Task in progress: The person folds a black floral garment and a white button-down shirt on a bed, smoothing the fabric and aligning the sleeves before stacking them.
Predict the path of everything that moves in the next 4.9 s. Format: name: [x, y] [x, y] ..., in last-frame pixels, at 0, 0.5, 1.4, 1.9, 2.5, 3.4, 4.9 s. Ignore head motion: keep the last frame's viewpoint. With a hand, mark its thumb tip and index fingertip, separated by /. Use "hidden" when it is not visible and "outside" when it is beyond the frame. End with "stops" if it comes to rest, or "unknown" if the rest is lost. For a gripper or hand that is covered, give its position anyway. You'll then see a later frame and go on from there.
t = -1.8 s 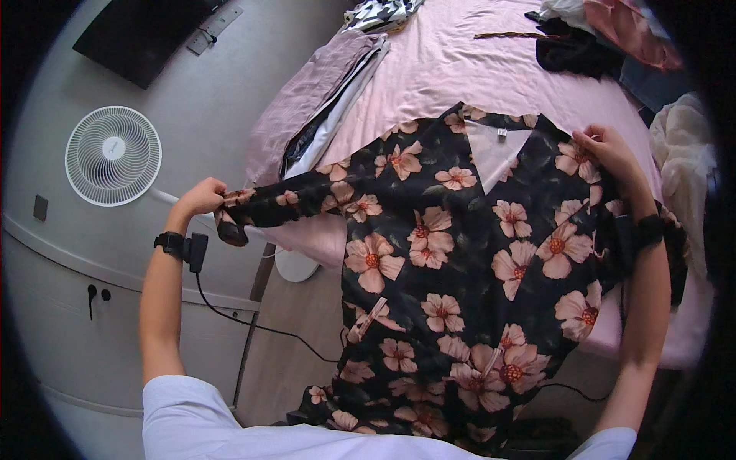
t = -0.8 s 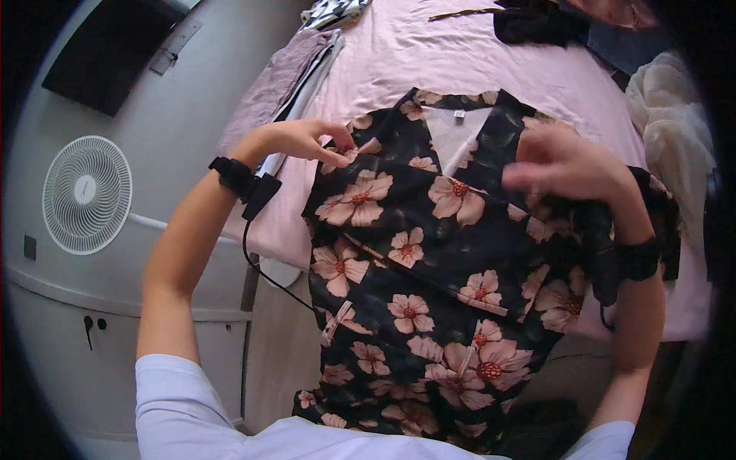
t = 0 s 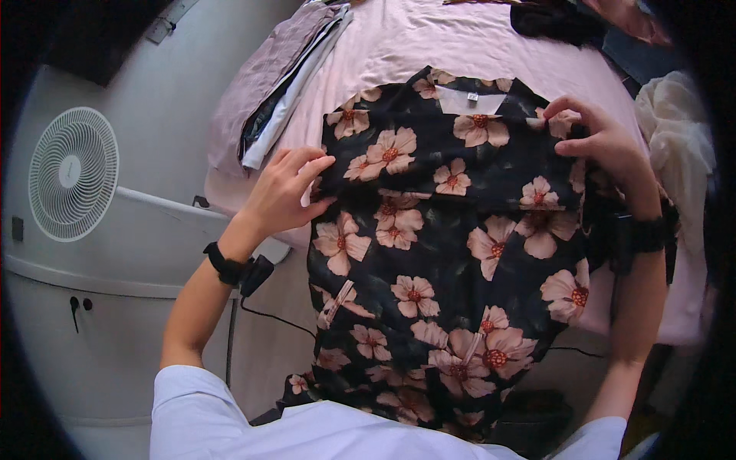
black floral dress: [443, 259] [442, 260] [431, 256] [451, 267] [461, 277] [459, 271] [449, 253]
left hand: [325, 192]/[330, 163] [313, 198]/[324, 159] [332, 127]/[329, 127] [426, 194]/[442, 156] [542, 231]/[568, 200] [554, 153]/[565, 190] [357, 128]/[352, 125]
right hand: [556, 154]/[547, 121] [560, 171]/[549, 132] [553, 158]/[554, 165] [653, 194]/[665, 196] unknown

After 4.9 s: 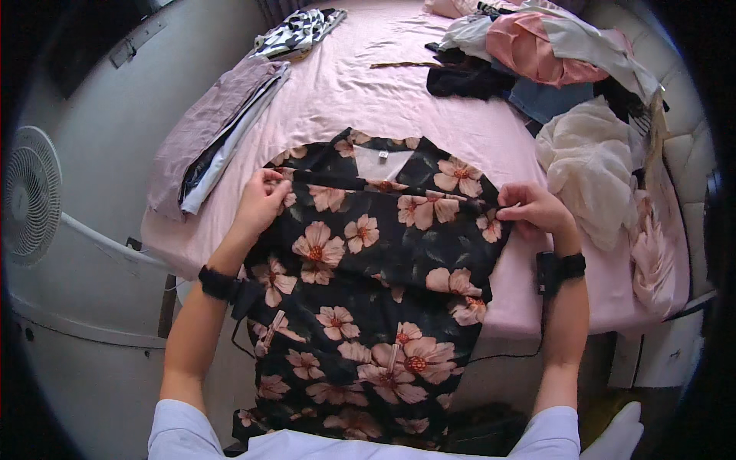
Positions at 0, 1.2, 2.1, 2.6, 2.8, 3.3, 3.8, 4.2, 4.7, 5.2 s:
black floral dress: [368, 287] [367, 301] [377, 278] [374, 282] [371, 278] [379, 286] [363, 305] [365, 325] [364, 322] [336, 331]
left hand: [288, 181]/[283, 178] [299, 248]/[308, 232] [344, 153]/[361, 139] [358, 145]/[361, 140] [366, 145]/[360, 140] [330, 151]/[316, 149] [237, 298]/[239, 285] [269, 348]/[272, 336] [242, 377]/[246, 365] [193, 224]/[210, 201]
right hand: [500, 216]/[507, 211] [450, 279]/[441, 247] [432, 158]/[425, 144] [435, 157]/[441, 149] [427, 156]/[435, 149] [463, 151]/[473, 164] [552, 332]/[539, 334] [455, 398]/[453, 381] [441, 444]/[446, 413] [577, 303]/[567, 270]

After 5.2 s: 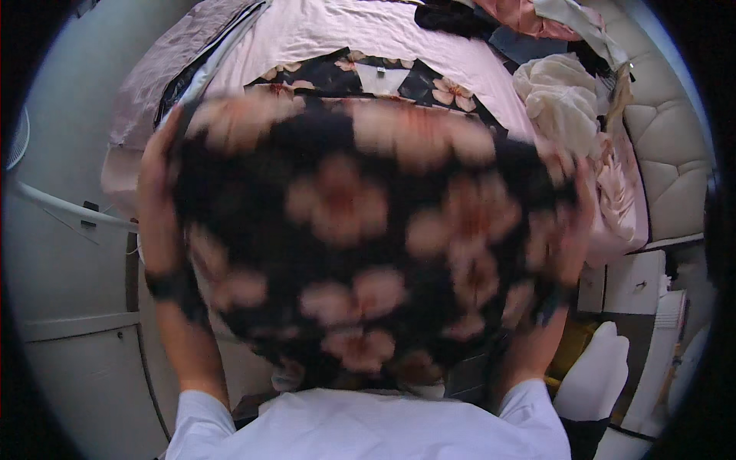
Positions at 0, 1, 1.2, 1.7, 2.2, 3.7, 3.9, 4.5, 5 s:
black floral dress: [368, 230] [374, 170] [375, 166] [373, 158] [368, 148] [371, 175] [366, 173] [354, 171] [356, 166]
left hand: [186, 134]/[203, 110] [257, 59]/[266, 70] [258, 58]/[263, 74] [257, 72]/[252, 88] [216, 151]/[222, 151] [166, 245]/[165, 204] [146, 245]/[143, 206] [156, 218]/[152, 198] [147, 215]/[150, 204]
right hand: [575, 196]/[563, 172] [497, 89]/[487, 95] [495, 86]/[487, 93] [502, 95]/[500, 103] [526, 199]/[532, 207] [555, 255]/[558, 220] [565, 257]/[564, 221] [549, 259]/[558, 236] [561, 263]/[560, 242]

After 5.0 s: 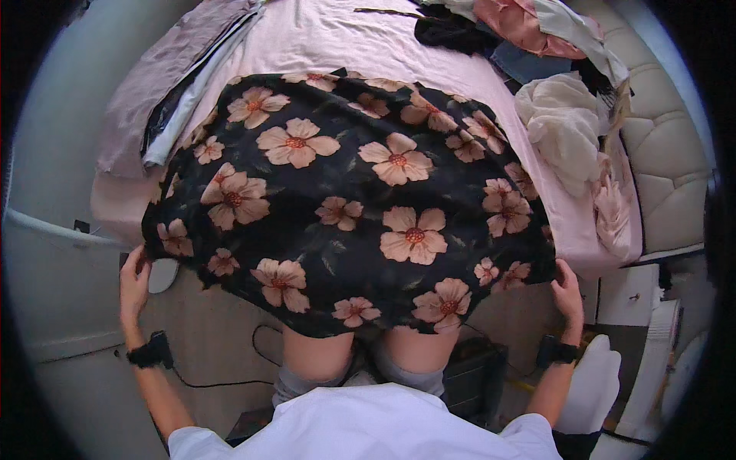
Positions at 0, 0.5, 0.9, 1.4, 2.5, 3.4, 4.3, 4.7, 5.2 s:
black floral dress: [351, 201] [358, 197] [355, 199] [360, 196] [330, 194] [345, 198] [350, 143] [356, 139] [356, 138]
left hand: [134, 260]/[136, 246] [223, 89]/[213, 94] [227, 84]/[230, 77] [260, 80]/[262, 73] [196, 288]/[204, 290] [133, 235]/[147, 219] [190, 124]/[199, 113] [247, 188]/[261, 164] [247, 212]/[266, 158]
right hand: [555, 281]/[554, 261] [499, 119]/[501, 117] [493, 111]/[491, 109] [487, 94]/[499, 91] [547, 277]/[537, 280] [553, 249]/[540, 244] [537, 152]/[535, 144] [501, 193]/[485, 158] [498, 220]/[492, 167]

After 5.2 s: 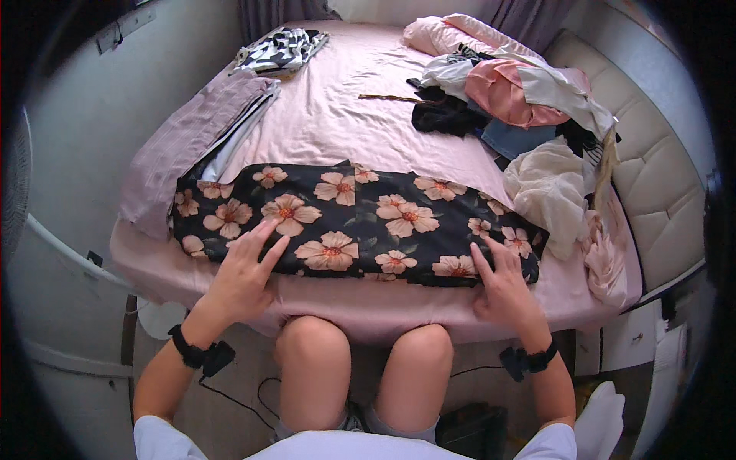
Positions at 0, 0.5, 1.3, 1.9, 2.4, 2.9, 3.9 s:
black floral dress: [359, 224] [358, 224] [141, 141] [167, 148] [174, 131] [171, 134] [180, 133]
left hand: [265, 281]/[283, 240] [257, 235]/[287, 212] [70, 169]/[74, 145] [158, 211]/[161, 188] [193, 181]/[178, 164] [263, 79]/[261, 73] [273, 66]/[262, 63]
right hand: [483, 292]/[476, 247] [483, 249]/[474, 234] [314, 12]/[313, 5] [271, 97]/[250, 81] [368, 135]/[357, 123] [392, 155]/[382, 153] [392, 153]/[384, 153]

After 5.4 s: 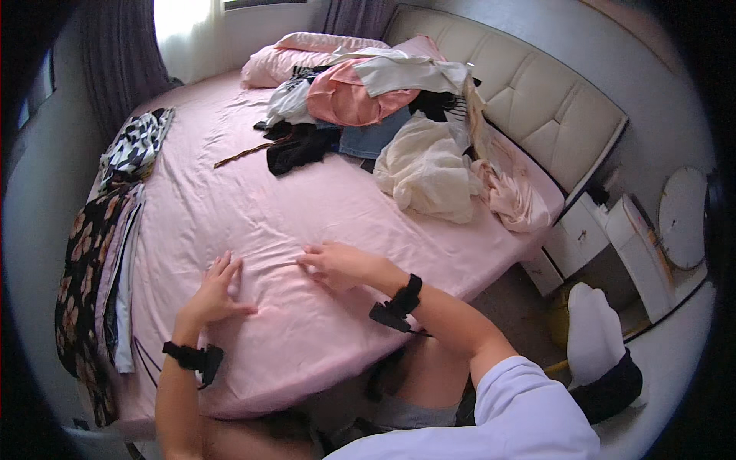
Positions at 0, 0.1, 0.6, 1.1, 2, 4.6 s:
left hand: [250, 315]/[235, 260] [245, 329]/[229, 266] [237, 334]/[217, 279] [242, 328]/[220, 283] [244, 289]/[222, 294] unknown
right hand: [309, 277]/[299, 262] [317, 266]/[312, 259] [385, 193]/[386, 177] [424, 207]/[428, 206] [386, 226]/[397, 223] unknown

